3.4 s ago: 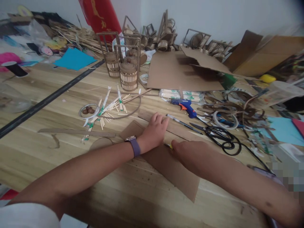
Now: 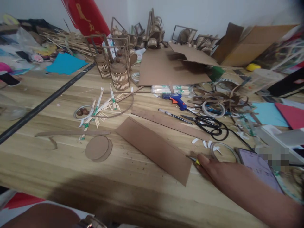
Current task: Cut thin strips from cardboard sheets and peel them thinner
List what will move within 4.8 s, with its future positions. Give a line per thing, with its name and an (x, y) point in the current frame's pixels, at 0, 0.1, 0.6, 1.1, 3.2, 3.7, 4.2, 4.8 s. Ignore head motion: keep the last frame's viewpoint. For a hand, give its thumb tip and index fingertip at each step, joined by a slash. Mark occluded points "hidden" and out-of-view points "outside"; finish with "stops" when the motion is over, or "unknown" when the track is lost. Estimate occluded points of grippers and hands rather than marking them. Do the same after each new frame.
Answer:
yellow and black utility knife: (198, 163) (198, 163) (198, 163) (200, 161) (203, 170) (197, 164) (190, 158) (182, 152)
right hand: (203, 164)/(198, 167) (203, 165)/(198, 168) (199, 164)/(197, 165) (199, 165)/(201, 167) (208, 172)/(199, 166) unknown

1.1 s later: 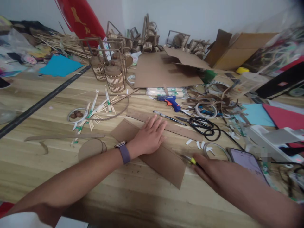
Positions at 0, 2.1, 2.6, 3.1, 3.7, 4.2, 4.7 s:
yellow and black utility knife: (194, 162) (198, 171) (191, 165) (184, 159) (177, 153) (209, 163) (182, 130)
right hand: (194, 166)/(195, 168) (203, 173)/(194, 167) unknown

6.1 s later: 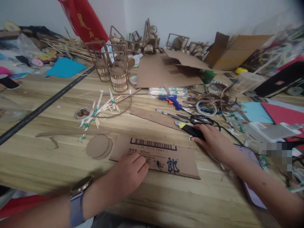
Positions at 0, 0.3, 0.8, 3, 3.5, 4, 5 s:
yellow and black utility knife: (193, 131) (186, 140) (168, 162) (209, 138) (206, 137) stops
thin cardboard strip: hidden hidden hidden (160, 175) (162, 138) (154, 130) (168, 123)
left hand: (138, 168)/(142, 170) (137, 171)/(144, 170) (139, 168)/(144, 168) (137, 176)/(146, 176) (150, 153)/(152, 151) (159, 133)/(156, 133) (172, 152)/(168, 157)
right hand: (193, 135)/(193, 128) (189, 145)/(186, 142) (172, 165)/(169, 162) (210, 142)/(209, 144) unknown

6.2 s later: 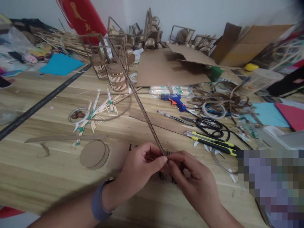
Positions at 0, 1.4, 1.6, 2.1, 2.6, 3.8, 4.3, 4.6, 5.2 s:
thin cardboard strip: (138, 101) (173, 119) (178, 119) (183, 130) (180, 131) (168, 134) (175, 125) (169, 132) (172, 124)
left hand: (169, 159)/(161, 159) (160, 163)/(166, 169) (158, 165)/(161, 173) (157, 167)/(156, 176) (165, 167)/(166, 177) (171, 165)/(167, 174) (167, 161)/(168, 172) (164, 164)/(160, 176) (168, 160)/(166, 174)
right hand: (172, 159)/(165, 165) (173, 160)/(170, 167) (170, 160)/(167, 168) (170, 162)/(168, 172) (174, 163)/(174, 173) (175, 161)/(172, 163) (172, 164)/(166, 162) (178, 162)/(172, 160) (171, 164)/(167, 159)

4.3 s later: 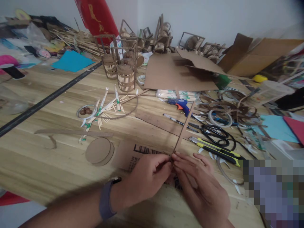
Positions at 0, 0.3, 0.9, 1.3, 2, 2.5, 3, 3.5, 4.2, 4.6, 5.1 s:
thin cardboard strip: (183, 129) (177, 136) (180, 128) (174, 138) (177, 133) (172, 141) (171, 141) (165, 137) (167, 139) (170, 147) (169, 143)
left hand: (173, 165)/(173, 176) (170, 167)/(166, 180) (174, 164)/(172, 177) (175, 171)/(170, 185) (176, 167)/(172, 179) (177, 173)/(172, 186) (176, 170)/(170, 182) (173, 166)/(172, 173) (172, 172)/(173, 178) (171, 174)/(170, 182) (170, 170)/(170, 177)
right hand: (178, 168)/(173, 166) (185, 167)/(179, 164) (177, 168)/(174, 163) (186, 166)/(180, 165) (177, 170)/(174, 165) (187, 168)/(184, 170) (184, 171)/(187, 163) (180, 164)/(176, 163) (182, 171)/(173, 170) (182, 166)/(179, 168) (182, 167)/(174, 170)

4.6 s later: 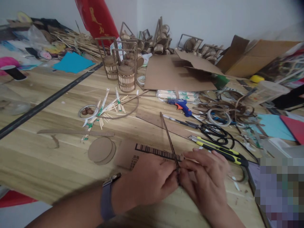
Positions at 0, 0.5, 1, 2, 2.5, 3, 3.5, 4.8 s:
thin cardboard strip: (171, 145) (169, 141) (171, 144) (171, 136) (172, 140) (187, 130) (175, 142) (176, 141)
left hand: (172, 171)/(171, 179) (171, 168)/(171, 174) (171, 172)/(170, 182) (177, 165)/(170, 172) (177, 167)/(171, 177) (175, 160)/(172, 172) (174, 164)/(170, 181) (176, 171)/(174, 187)
right hand: (183, 163)/(180, 165) (182, 164)/(175, 167) (184, 163)/(180, 167) (180, 162)/(177, 165) (184, 161)/(184, 167) (179, 174)/(189, 145) (178, 167)/(175, 160) (186, 167)/(180, 170)

